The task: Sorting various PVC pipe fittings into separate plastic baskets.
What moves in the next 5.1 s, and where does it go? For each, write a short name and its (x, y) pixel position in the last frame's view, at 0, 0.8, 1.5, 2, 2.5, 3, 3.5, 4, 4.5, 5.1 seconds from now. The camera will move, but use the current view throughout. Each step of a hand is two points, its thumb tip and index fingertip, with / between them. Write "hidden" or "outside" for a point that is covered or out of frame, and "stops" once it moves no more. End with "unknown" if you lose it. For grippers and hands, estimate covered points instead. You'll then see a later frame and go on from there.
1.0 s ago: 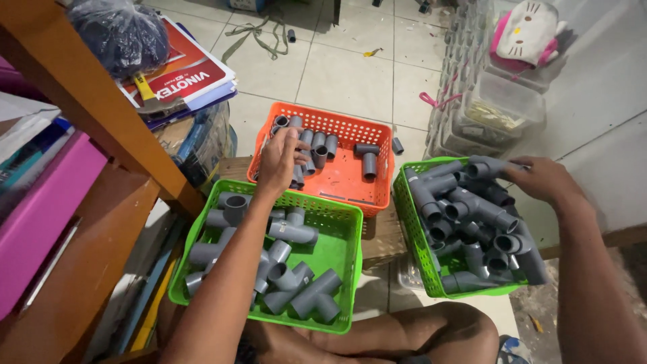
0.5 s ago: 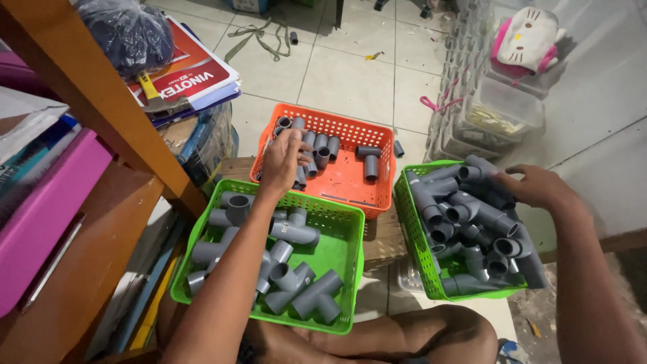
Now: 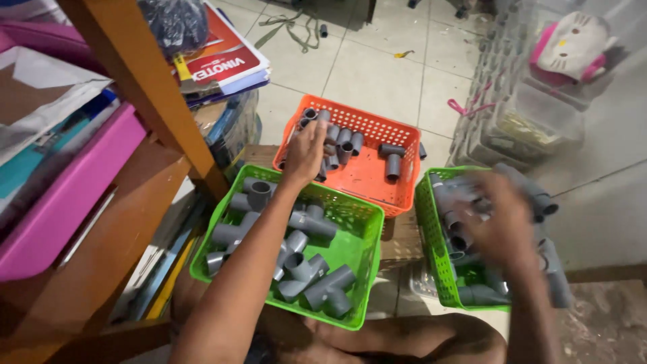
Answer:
grey PVC tee fitting: (312, 224) (312, 224) (311, 221) (351, 140) (315, 123) (326, 126) (339, 142) (339, 137) (320, 130) (324, 141)
short grey PVC pipe piece: (345, 152) (345, 152) (345, 152) (351, 146) (357, 140) (357, 143) (362, 133) (348, 121) (301, 111) (307, 115)
left hand: (322, 123)/(333, 128) (324, 126)/(335, 134) (320, 123)/(333, 131) (315, 117)/(336, 140) (328, 121)/(312, 119) (339, 133)/(321, 113) (345, 157)/(348, 126) (347, 149)/(341, 123) (323, 127)/(292, 105) (319, 131)/(293, 103)
right hand: (448, 207)/(461, 184) (325, 265)/(320, 243) (320, 234)/(314, 207) (354, 160)/(363, 133) (350, 142)/(354, 116) (353, 148)/(360, 134) (373, 131)/(375, 113) (368, 138)/(365, 110) (329, 171)/(341, 162) (331, 170)/(335, 155)

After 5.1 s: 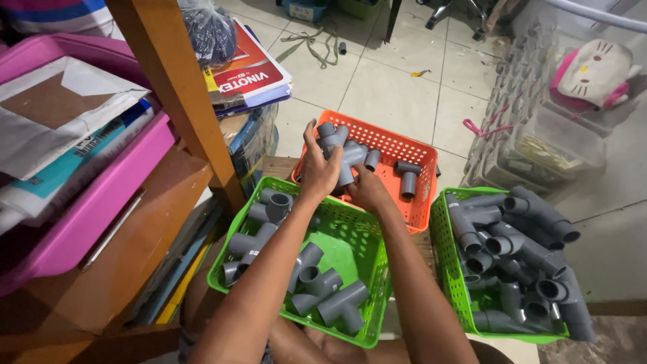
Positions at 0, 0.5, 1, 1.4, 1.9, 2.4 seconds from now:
short grey PVC pipe piece: (372, 160) (372, 160) (372, 160) (374, 154) (373, 159) (359, 152)
right hand: (346, 185)/(350, 170) (351, 188)/(352, 173) (343, 192)/(347, 184) (377, 157)/(379, 153) (382, 156)/(370, 148) (342, 166)/(356, 145)

